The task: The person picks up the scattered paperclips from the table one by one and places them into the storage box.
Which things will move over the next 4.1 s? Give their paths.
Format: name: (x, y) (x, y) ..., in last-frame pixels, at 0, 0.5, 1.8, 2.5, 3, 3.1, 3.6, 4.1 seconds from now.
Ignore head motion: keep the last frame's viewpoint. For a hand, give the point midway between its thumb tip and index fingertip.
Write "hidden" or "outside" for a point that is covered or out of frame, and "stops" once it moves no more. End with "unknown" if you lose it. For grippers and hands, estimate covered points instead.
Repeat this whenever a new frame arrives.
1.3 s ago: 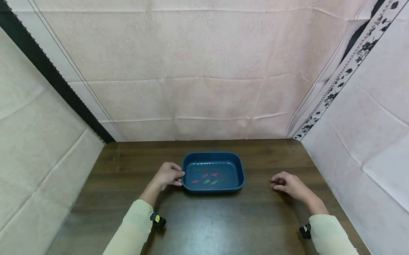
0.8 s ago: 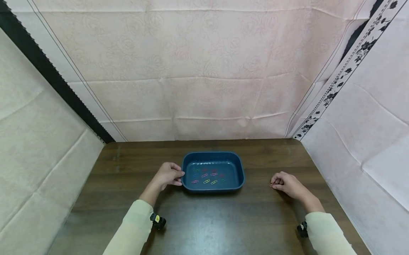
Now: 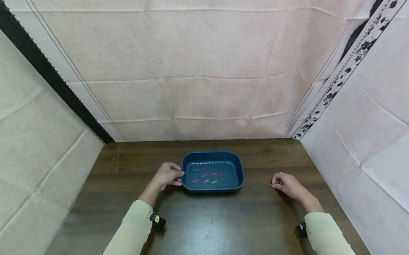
pink paperclip: (271, 185) (270, 185) (256, 165) (236, 159) (225, 160) (223, 162) (220, 166) (220, 169)
right hand: (271, 185) (270, 185) (256, 166) (236, 161) (224, 161) (223, 162) (220, 166) (220, 169)

